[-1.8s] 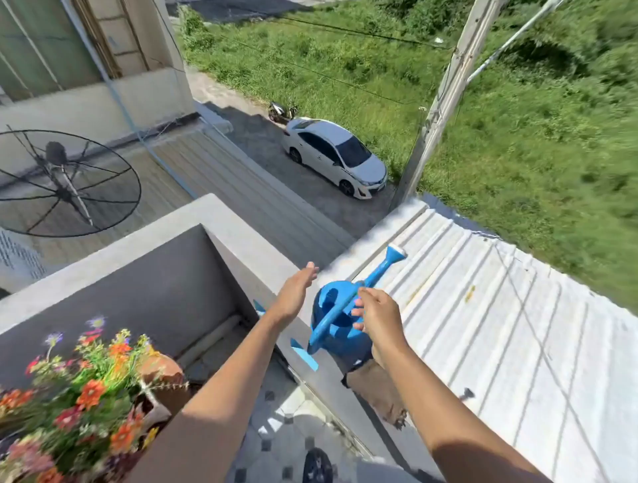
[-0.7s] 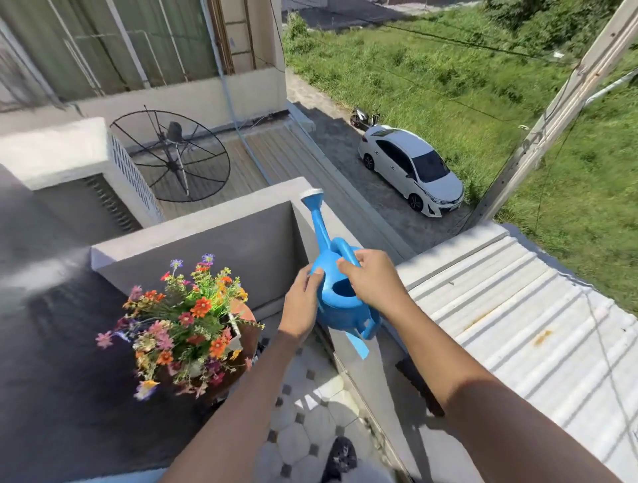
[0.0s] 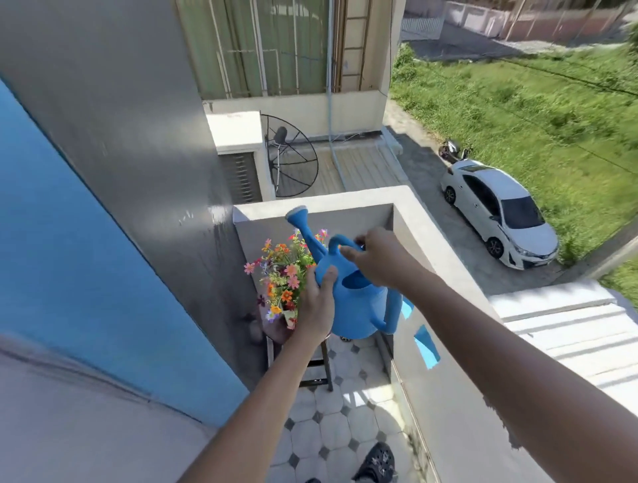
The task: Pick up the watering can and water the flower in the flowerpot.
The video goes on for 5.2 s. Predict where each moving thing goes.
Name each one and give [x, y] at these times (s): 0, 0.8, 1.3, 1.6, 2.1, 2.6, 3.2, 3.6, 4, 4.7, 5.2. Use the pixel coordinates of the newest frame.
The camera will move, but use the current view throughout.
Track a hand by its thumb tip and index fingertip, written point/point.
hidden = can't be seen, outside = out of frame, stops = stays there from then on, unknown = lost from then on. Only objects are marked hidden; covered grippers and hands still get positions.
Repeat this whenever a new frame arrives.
blue watering can: [355, 297] [338, 316] [363, 307] [384, 305] [381, 300] [345, 312] [343, 359] [360, 378] [409, 385] [371, 350] [364, 334]
left hand: [336, 266]/[338, 269] [305, 277]/[317, 296] [331, 264]/[340, 288] [358, 260]/[367, 279] [353, 257]/[363, 277] [313, 271]/[322, 299] [308, 313]/[317, 334] [326, 327]/[336, 346] [375, 332]/[381, 350] [337, 304]/[342, 321] [337, 287]/[342, 311]
right hand: [342, 246]/[359, 261] [310, 250]/[328, 256] [341, 243]/[355, 247] [368, 240]/[378, 243] [363, 237]/[375, 242] [324, 245]/[334, 250] [323, 287]/[333, 290] [342, 299]/[352, 308] [388, 308]/[403, 317] [348, 276]/[366, 285] [355, 267]/[365, 272]

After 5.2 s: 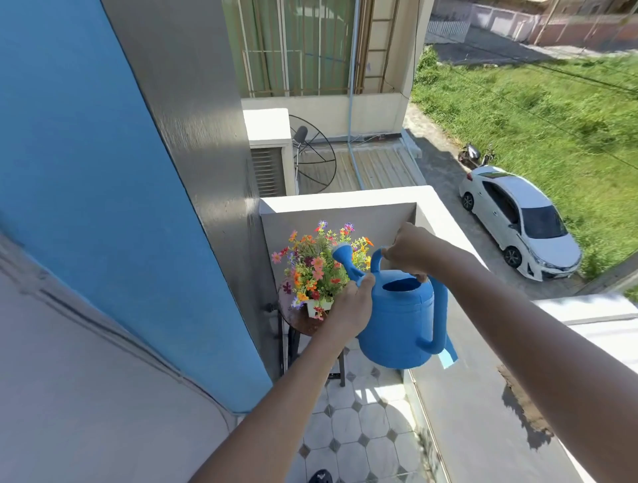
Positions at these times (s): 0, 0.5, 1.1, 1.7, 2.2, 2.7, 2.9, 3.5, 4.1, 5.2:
blue watering can: [396, 318] [422, 310] [396, 300] [380, 326] [406, 355] [437, 355] [429, 342] [387, 302] [459, 292] [505, 287]
left hand: [372, 272]/[374, 297] [400, 261]/[402, 284] [367, 252]/[370, 276] [346, 289]/[351, 314] [374, 310]/[380, 336] [416, 308]/[414, 331] [406, 297]/[404, 319] [379, 266]/[378, 276] [463, 268]/[462, 274] [509, 259]/[506, 268]
right hand: [390, 254]/[399, 260] [416, 245]/[424, 246] [384, 233]/[396, 237] [360, 260]/[368, 261] [386, 286]/[396, 292] [430, 289]/[444, 292] [434, 283]/[438, 290] [400, 252]/[407, 272] [498, 267]/[486, 278] [530, 263]/[528, 266]

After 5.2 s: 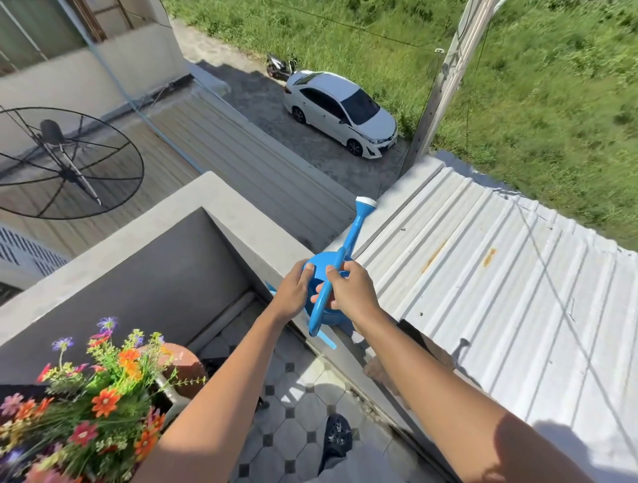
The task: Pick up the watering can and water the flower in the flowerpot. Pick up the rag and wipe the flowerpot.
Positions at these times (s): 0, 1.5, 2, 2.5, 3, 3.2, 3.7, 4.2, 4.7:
brown rag: [424, 351] [338, 385] [213, 477] [249, 416] [229, 371] [226, 368] [178, 346] outside [8, 413]
white flowerpot with colorful flowers: [95, 413] [95, 413] [95, 413] [95, 413] [109, 424] [108, 425] [41, 431] outside outside
left hand: [312, 263]/[317, 265] [325, 369]/[333, 360] outside/[183, 468] [186, 416]/[192, 413] [168, 414]/[171, 402] [159, 418]/[167, 409] [83, 470]/[77, 480] outside outside
right hand: [330, 266]/[331, 268] [346, 369]/[343, 370] outside/[194, 479] [223, 440]/[241, 412] [205, 383]/[224, 375] [202, 377]/[221, 370] [158, 364]/[164, 371] outside outside

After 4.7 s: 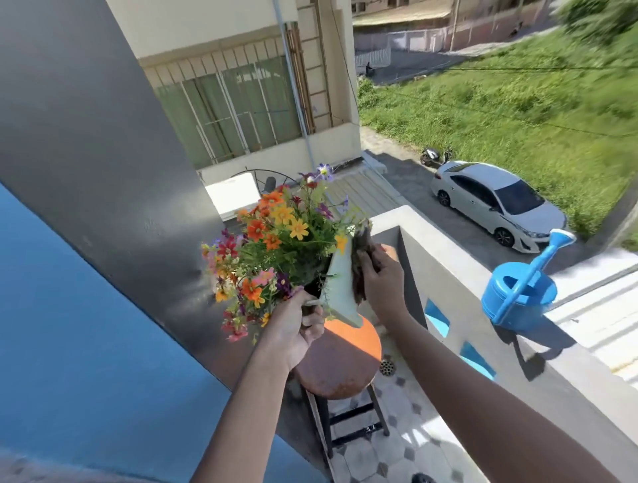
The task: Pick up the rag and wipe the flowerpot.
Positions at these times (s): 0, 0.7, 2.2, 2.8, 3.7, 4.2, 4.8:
brown rag: [360, 257] [377, 224] [373, 239] [383, 204] [376, 196] [369, 202] [367, 205]
white flowerpot with colorful flowers: [289, 257] [310, 230] [312, 211] [317, 217] [313, 202] [309, 203] [305, 200]
left hand: [313, 299]/[306, 300] [336, 271]/[329, 274] [338, 242]/[341, 238] [340, 244]/[344, 245] [341, 235]/[342, 232] [335, 234]/[337, 230] [333, 231]/[335, 227]
right hand: [365, 256]/[358, 258] [377, 226]/[375, 226] [370, 247]/[366, 242] [384, 200]/[380, 208] [373, 205]/[368, 195] [361, 203]/[359, 199] [365, 199]/[359, 192]

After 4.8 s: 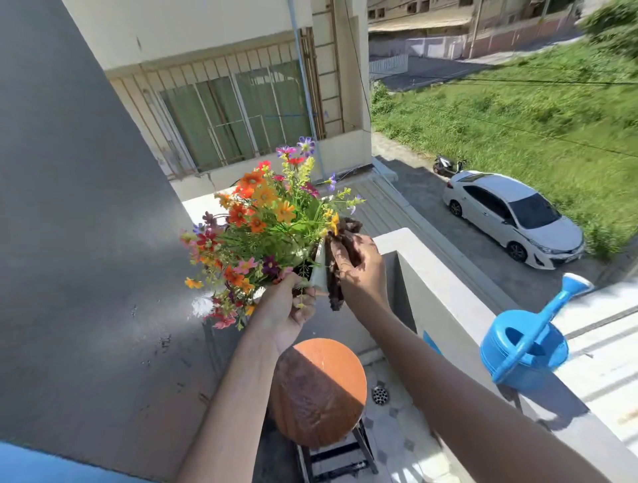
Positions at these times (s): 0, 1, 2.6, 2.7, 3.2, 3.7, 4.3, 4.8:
brown rag: [340, 254] [342, 272] [343, 299] [339, 300] [332, 293] [334, 251] [334, 269] [348, 254]
white flowerpot with colorful flowers: [271, 241] [274, 237] [307, 229] [305, 232] [290, 234] [274, 231] [279, 231] [291, 227]
left hand: [300, 281]/[301, 278] [289, 281]/[288, 280] [318, 273]/[326, 286] [315, 273]/[329, 287] [302, 279]/[316, 295] [293, 279]/[299, 290] [294, 282]/[295, 290] [301, 288]/[298, 293]
right hand: [339, 246]/[332, 238] [339, 264]/[334, 264] [338, 264]/[344, 267] [335, 269]/[336, 273] [335, 257]/[332, 269] [330, 260]/[323, 256] [331, 263]/[331, 249] [349, 252]/[343, 255]

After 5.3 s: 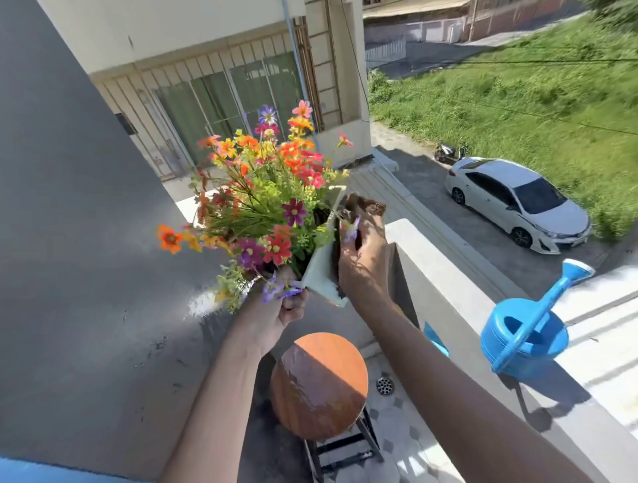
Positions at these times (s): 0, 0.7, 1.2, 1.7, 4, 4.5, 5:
brown rag: [354, 219] [330, 259] [349, 239] [363, 273] [307, 266] [315, 258] [341, 244]
white flowerpot with colorful flowers: [274, 216] [266, 219] [270, 217] [279, 235] [249, 203] [259, 210] [267, 216]
left hand: [293, 281]/[287, 287] [288, 268]/[295, 275] [267, 272]/[265, 279] [243, 280]/[244, 296] [268, 259]/[267, 267] [273, 264]/[276, 272] [274, 283]/[273, 284]
right hand: [356, 226]/[354, 216] [329, 242]/[327, 230] [351, 205]/[338, 206] [331, 216]/[341, 234] [304, 273]/[294, 260] [319, 237]/[315, 230] [348, 231]/[345, 236]

